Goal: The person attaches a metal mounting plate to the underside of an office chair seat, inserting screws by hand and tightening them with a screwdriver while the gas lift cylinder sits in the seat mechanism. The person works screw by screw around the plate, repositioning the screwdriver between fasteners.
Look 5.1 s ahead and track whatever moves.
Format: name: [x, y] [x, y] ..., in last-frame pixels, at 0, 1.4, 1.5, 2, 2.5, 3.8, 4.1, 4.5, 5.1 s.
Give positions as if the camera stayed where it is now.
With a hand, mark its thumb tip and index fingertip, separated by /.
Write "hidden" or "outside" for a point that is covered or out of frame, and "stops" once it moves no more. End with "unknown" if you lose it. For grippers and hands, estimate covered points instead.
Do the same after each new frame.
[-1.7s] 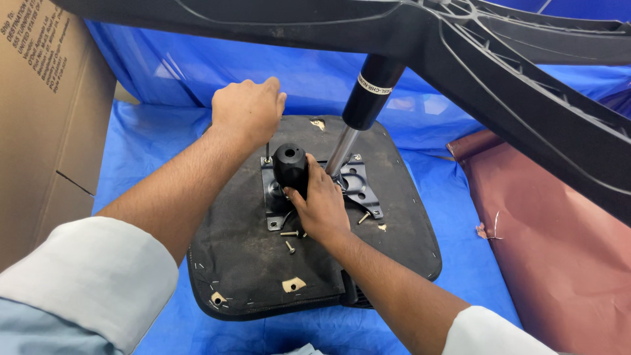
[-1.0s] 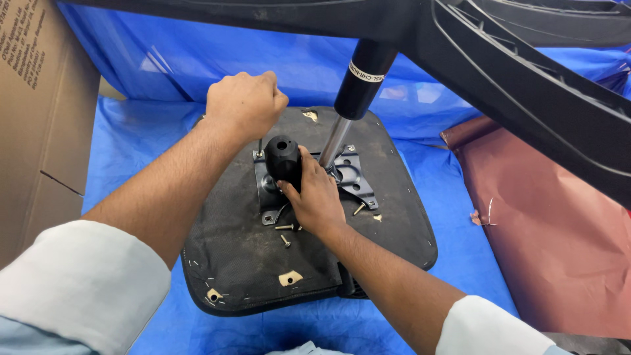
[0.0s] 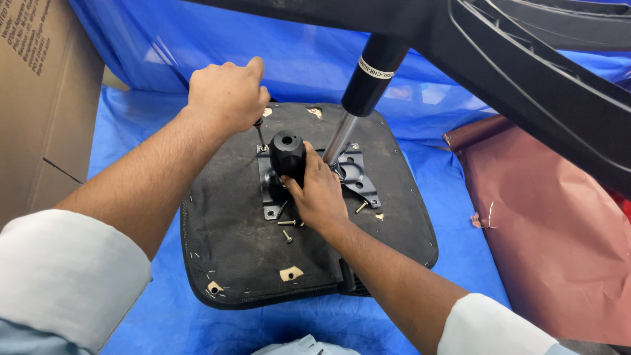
screwdriver with dark handle: [257, 122] [256, 119] [251, 118] [252, 122] [255, 122] [264, 121] [266, 120] [269, 116] [264, 120]
left hand: [262, 89]/[250, 79] [258, 80]/[241, 82] [252, 79]/[235, 85] [250, 83]/[234, 86] [254, 80]/[239, 81] [277, 79]/[265, 81] [279, 76]/[266, 82] [280, 75]/[267, 78] [276, 75]/[261, 79]

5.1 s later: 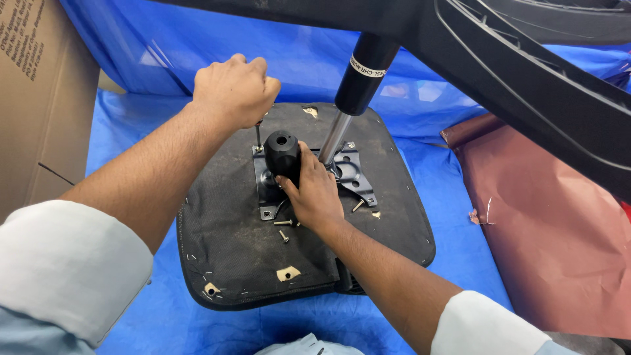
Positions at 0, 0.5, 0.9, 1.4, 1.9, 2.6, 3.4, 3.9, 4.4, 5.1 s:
screwdriver with dark handle: [258, 123] [258, 122] [256, 122] [261, 120] [258, 120] [257, 123] [257, 116] [265, 112] [270, 99] [262, 79]
silver screw: [259, 149] [259, 148] [258, 149] [261, 149] [258, 147] [259, 149] [257, 148] [253, 146] stops
left hand: [268, 78]/[254, 82] [267, 77]/[252, 82] [266, 77]/[253, 78] [270, 77]/[257, 78] [269, 80]/[253, 84] [266, 93]/[252, 83] [278, 80]/[267, 74] [284, 77]/[286, 79] [276, 72]/[286, 71] [271, 64]/[273, 61]

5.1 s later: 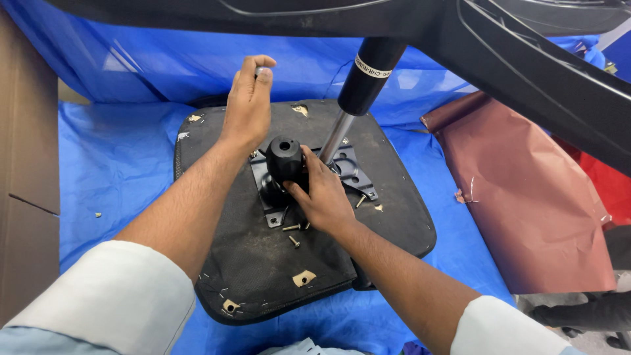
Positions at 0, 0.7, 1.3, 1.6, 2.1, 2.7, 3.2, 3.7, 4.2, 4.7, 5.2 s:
screwdriver with dark handle: [262, 84] [261, 88] [258, 87] [249, 80] [264, 81] [260, 83] [255, 78] [255, 91] [257, 92] [246, 77] [251, 81]
left hand: [272, 69]/[272, 65] [265, 62]/[268, 64] [259, 65]/[265, 61] [270, 72]/[260, 72] [280, 76]/[270, 75] [277, 78]/[263, 77] [268, 65]/[268, 69] [255, 63]/[266, 63] [260, 66]/[266, 70] [267, 67]/[261, 72] [272, 69]/[259, 71]

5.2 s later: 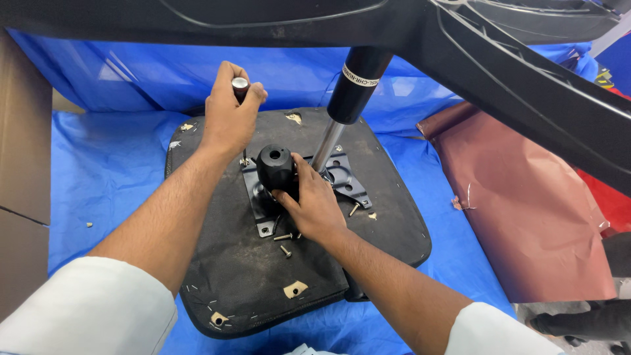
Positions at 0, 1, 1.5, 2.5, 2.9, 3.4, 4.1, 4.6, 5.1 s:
screwdriver with dark handle: [241, 94] [244, 87] [239, 86] [243, 92] [247, 91] [250, 84] [252, 82] [247, 136] [251, 146]
left hand: [261, 82]/[248, 84] [247, 78]/[258, 74] [249, 80]/[250, 79] [266, 81]/[254, 85] [251, 75]/[259, 73] [258, 76]/[262, 75] [262, 80]/[264, 74] [254, 79]/[239, 78] [261, 82]/[248, 84]

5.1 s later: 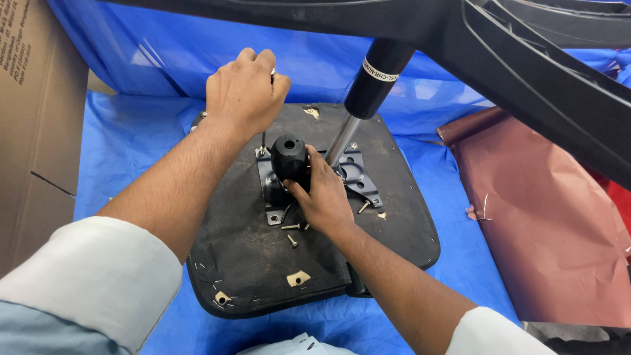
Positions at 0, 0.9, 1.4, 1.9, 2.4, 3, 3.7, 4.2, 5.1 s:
screwdriver with dark handle: [264, 133] [261, 139] [260, 138] [260, 133] [260, 128] [263, 125] [258, 130] [260, 128] [256, 110]
left hand: [279, 70]/[267, 72] [289, 75]/[277, 75] [284, 72]/[272, 74] [281, 72]/[266, 77] [273, 72]/[260, 75] [271, 64]/[260, 64] [270, 69]/[259, 70] [271, 66]/[259, 66] [257, 64]/[245, 63]

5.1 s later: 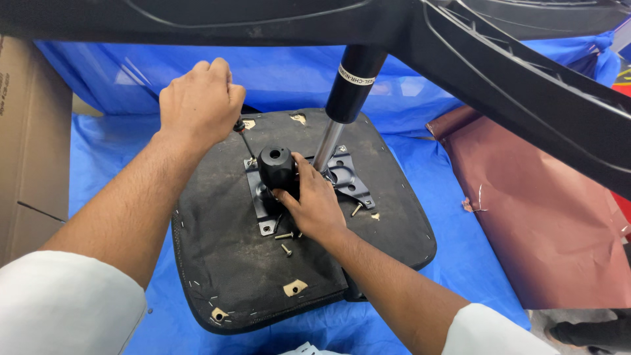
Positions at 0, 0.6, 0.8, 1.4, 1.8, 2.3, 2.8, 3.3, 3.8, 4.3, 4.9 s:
screwdriver with dark handle: [239, 126] [249, 126] [244, 131] [205, 153] [221, 197] [249, 198] stops
silver screw: [252, 161] [256, 160] [256, 160] [256, 160] [256, 160] [256, 160] hidden hidden hidden [251, 160] [265, 209]
left hand: [236, 80]/[225, 80] [236, 92]/[226, 97] [229, 95]/[221, 103] [187, 152]/[184, 141] [227, 220]/[208, 193] [251, 157]/[257, 134] [243, 162]/[246, 161] [243, 167]/[242, 166] [243, 162]/[246, 159] [250, 163]/[239, 163] [265, 209]/[263, 214]
right hand: [276, 192]/[297, 154] [276, 191]/[298, 151] [277, 192]/[299, 153] [277, 192]/[299, 152] [276, 191]/[298, 152] [277, 192]/[299, 152] [278, 192]/[300, 152] [277, 192]/[298, 151] [277, 192]/[298, 153] [279, 191]/[302, 153] [291, 203]/[297, 173]

